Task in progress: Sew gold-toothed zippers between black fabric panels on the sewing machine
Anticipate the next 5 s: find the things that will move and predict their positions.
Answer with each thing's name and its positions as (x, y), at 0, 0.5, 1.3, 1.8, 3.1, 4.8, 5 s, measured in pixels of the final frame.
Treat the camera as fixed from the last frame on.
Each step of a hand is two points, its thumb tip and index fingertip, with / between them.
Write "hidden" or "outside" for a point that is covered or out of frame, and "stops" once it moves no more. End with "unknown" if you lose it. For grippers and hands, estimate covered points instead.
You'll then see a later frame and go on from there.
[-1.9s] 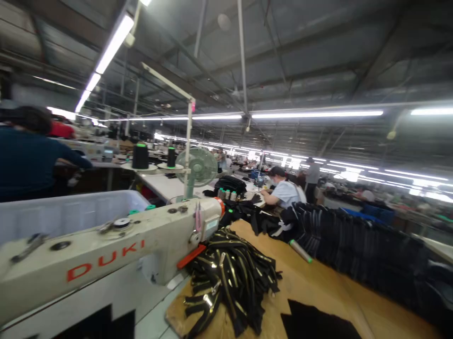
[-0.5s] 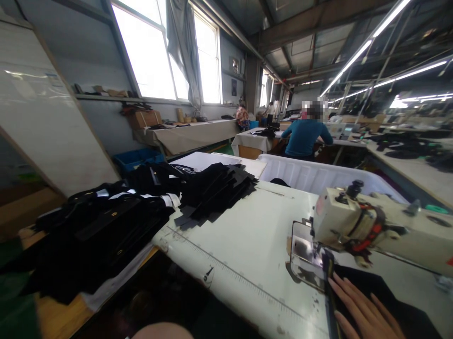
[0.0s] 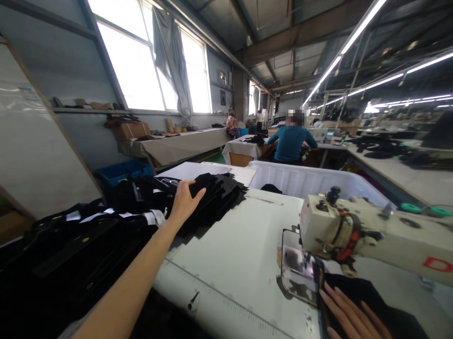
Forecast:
black fabric panel with gold zipper attached: (357, 309) (357, 309) outside outside outside (389, 333) outside
plain black fabric panel: (202, 193) (199, 194) (251, 284) (266, 301) (258, 330) (270, 271) (274, 283)
left hand: (202, 189)/(197, 181) (196, 197)/(193, 194) (273, 295)/(266, 307) (290, 294)/(309, 282) (279, 292)/(277, 301) (315, 322)/(320, 294) (320, 334)/(322, 301)

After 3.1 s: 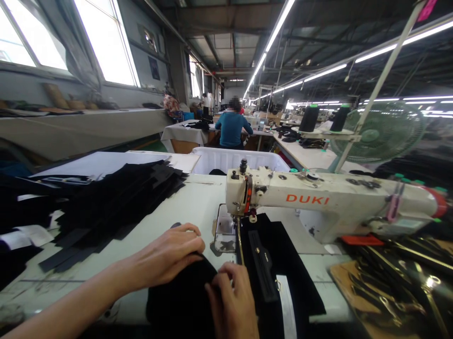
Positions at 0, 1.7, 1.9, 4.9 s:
black fabric panel with gold zipper attached: (273, 268) (270, 246) (267, 253) hidden
plain black fabric panel: (183, 292) (206, 241) (208, 250) hidden
left hand: (200, 253)/(198, 261) (238, 262)/(241, 242) (238, 268)/(240, 246) unknown
right hand: (219, 282)/(213, 280) (250, 245)/(233, 236) (247, 244)/(232, 236) unknown

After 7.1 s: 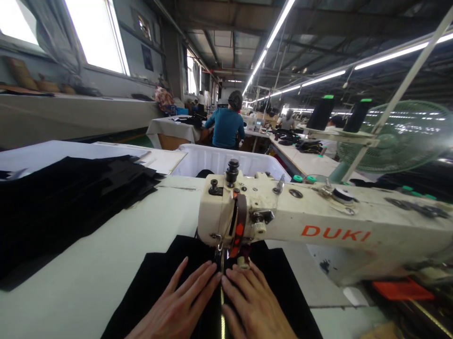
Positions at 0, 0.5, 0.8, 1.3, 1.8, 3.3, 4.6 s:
black fabric panel with gold zipper attached: (265, 294) (263, 303) (262, 310) (265, 306) (263, 298) (259, 304) outside
plain black fabric panel: (170, 292) (164, 299) (163, 308) (165, 301) (165, 298) (167, 295) outside
left hand: (205, 320)/(227, 278) outside/(229, 276) outside/(228, 277) outside/(225, 279) outside/(225, 276) (209, 324)/(222, 261) outside
right hand: (222, 304)/(218, 279) (227, 269)/(225, 257) (230, 255)/(227, 257) (236, 288)/(224, 274) (232, 294)/(221, 275) (227, 287)/(218, 264) outside

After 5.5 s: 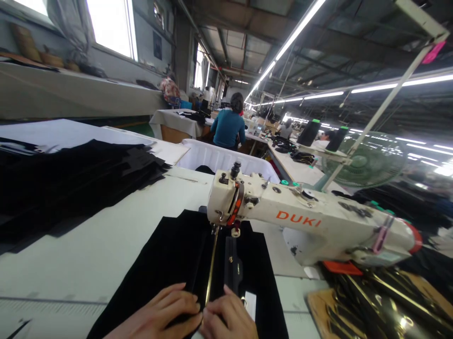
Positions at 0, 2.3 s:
plain black fabric panel: (166, 273) (186, 223)
left hand: outside/(212, 321) (201, 258)/(218, 242)

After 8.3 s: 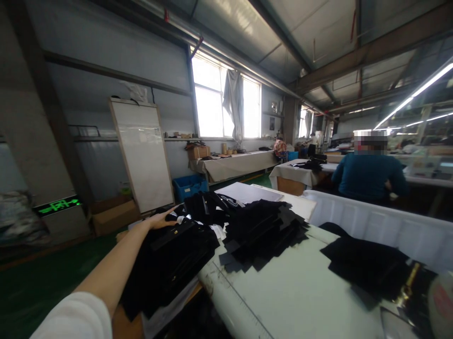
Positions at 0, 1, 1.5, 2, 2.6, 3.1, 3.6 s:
black fabric panel with leather trim: (177, 247) (177, 243) (172, 243) (182, 238) outside outside outside
left hand: (175, 222)/(176, 216) (219, 235)/(219, 229) (197, 229)/(197, 218) (199, 210)/(196, 203) outside/(336, 315) outside outside

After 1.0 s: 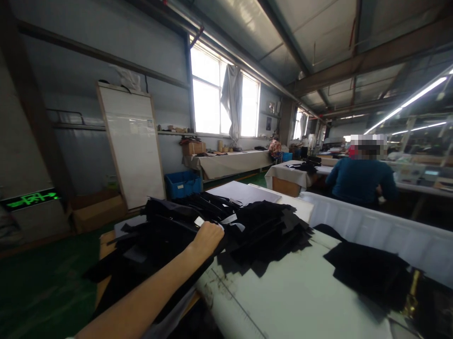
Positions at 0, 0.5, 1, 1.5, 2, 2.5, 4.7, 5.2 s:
black fabric panel with leather trim: (173, 247) (168, 248) (181, 243) outside outside outside outside outside
left hand: (220, 238)/(220, 231) (196, 232)/(196, 219) (200, 212)/(196, 204) outside/(348, 328) outside outside unknown

